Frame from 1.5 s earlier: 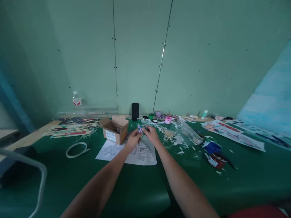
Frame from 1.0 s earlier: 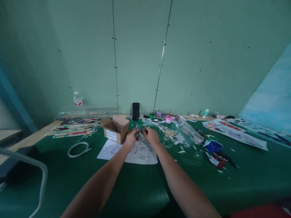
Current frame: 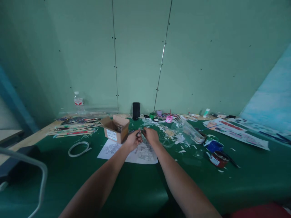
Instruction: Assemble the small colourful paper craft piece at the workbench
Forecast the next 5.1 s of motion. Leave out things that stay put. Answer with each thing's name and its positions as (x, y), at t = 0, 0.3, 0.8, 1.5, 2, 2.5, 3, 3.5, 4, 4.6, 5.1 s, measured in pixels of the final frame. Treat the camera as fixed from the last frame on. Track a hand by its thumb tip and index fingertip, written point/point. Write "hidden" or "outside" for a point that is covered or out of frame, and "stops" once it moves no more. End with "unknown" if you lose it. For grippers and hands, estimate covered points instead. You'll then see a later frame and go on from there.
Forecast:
right hand: (143, 131)/(143, 133) (144, 131)/(144, 132) (145, 131)/(145, 132) (146, 131)/(146, 132) (149, 129)/(149, 131) (142, 133)/(142, 134) (144, 131)/(144, 131) (145, 131)/(145, 132) (146, 131)/(145, 132) (147, 130)/(147, 131) (147, 129)/(147, 131)

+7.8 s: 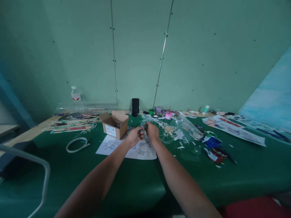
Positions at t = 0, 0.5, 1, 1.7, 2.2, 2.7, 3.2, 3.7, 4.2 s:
small dark snips: (146, 127) (147, 126) (144, 128) (145, 128) (154, 123) (145, 127) (144, 128) (147, 128) (148, 128)
right hand: (145, 125)/(145, 126) (145, 125)/(145, 128) (142, 129)/(142, 129) (145, 126)/(144, 126) (153, 121)/(152, 124) (142, 128)/(142, 130) (144, 127)/(143, 128) (146, 125)/(145, 127) (147, 124)/(146, 126)

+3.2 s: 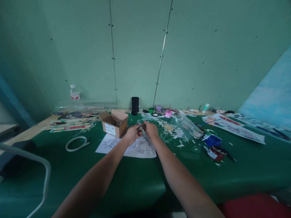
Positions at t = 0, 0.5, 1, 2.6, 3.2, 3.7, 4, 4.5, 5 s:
purple and green paper craft piece: (140, 128) (143, 129) (144, 130) (147, 131) (153, 133) (146, 131) (147, 131) (147, 128) (144, 125)
small dark snips: (144, 127) (146, 126) (148, 127) hidden (152, 120) (153, 119) (155, 119) (150, 122) (149, 122)
left hand: (142, 124)/(140, 126) (145, 126)/(143, 127) (146, 128)/(144, 128) (145, 122)/(143, 127) (150, 124)/(149, 131) (144, 120)/(142, 128) (143, 121)/(143, 128) (142, 119)/(140, 124) (140, 117)/(139, 122)

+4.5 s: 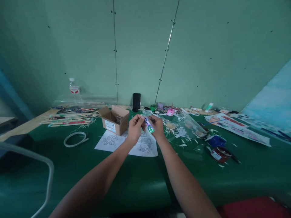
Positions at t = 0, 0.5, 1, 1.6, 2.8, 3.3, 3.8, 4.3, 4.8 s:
purple and green paper craft piece: (149, 125) (146, 122) (151, 126) (150, 127) (149, 129) (151, 129) (146, 126) (143, 126) (143, 126)
small dark snips: (152, 120) (152, 120) hidden hidden (155, 117) (157, 115) (155, 116) (151, 120) (148, 122)
left hand: (145, 116)/(143, 122) (142, 113)/(141, 119) (148, 117)/(146, 124) (147, 117)/(146, 124) (148, 120)/(146, 123) (149, 120)/(147, 124) (148, 121)/(145, 123) (147, 118)/(146, 122) (147, 119)/(147, 122)
right hand: (146, 118)/(151, 124) (145, 119)/(147, 125) (145, 121)/(147, 124) (146, 121)/(145, 125) (154, 117)/(152, 120) (151, 113)/(150, 118) (147, 116)/(149, 120) (146, 119)/(148, 124) (147, 121)/(145, 125)

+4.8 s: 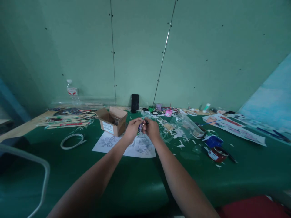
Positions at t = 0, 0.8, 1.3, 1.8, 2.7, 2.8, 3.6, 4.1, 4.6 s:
purple and green paper craft piece: (140, 127) (148, 128) (143, 122) (135, 121) (131, 119) (131, 120) (133, 119) (132, 117) (136, 119)
small dark snips: (146, 123) (157, 116) (156, 116) (154, 118) (145, 121) (145, 121) (145, 121) (145, 121) (155, 118)
left hand: (144, 120)/(144, 124) (152, 123)/(151, 129) (145, 122)/(143, 123) (146, 121)/(143, 128) (141, 116)/(142, 123) (141, 116)/(142, 123) (144, 118)/(144, 124) (143, 118)/(142, 124) (147, 120)/(145, 128)
right hand: (144, 123)/(143, 126) (151, 114)/(153, 122) (148, 115)/(153, 122) (145, 117)/(149, 125) (144, 123)/(140, 120) (144, 122)/(141, 119) (145, 121)/(141, 118) (147, 119)/(144, 117) (149, 115)/(149, 122)

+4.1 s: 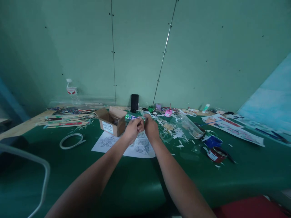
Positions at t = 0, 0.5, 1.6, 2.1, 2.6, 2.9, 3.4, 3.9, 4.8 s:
purple and green paper craft piece: (131, 117) (136, 119) (126, 112) (128, 113) (134, 115) (135, 116) (135, 117) (133, 114) (134, 114)
small dark snips: (145, 121) (155, 118) (156, 117) (148, 121) (147, 120) (153, 117) (154, 117) (147, 121) (147, 122)
left hand: (143, 118)/(142, 125) (146, 121)/(145, 128) (135, 113)/(132, 120) (138, 114)/(136, 122) (143, 118)/(139, 128) (144, 120)/(137, 129) (145, 121)/(139, 130) (143, 116)/(142, 124) (144, 118)/(141, 127)
right hand: (147, 120)/(144, 117) (148, 115)/(149, 122) (149, 115)/(151, 123) (141, 120)/(147, 125) (143, 120)/(147, 124) (145, 116)/(146, 121) (145, 116)/(147, 123) (145, 120)/(144, 124) (146, 121)/(144, 121)

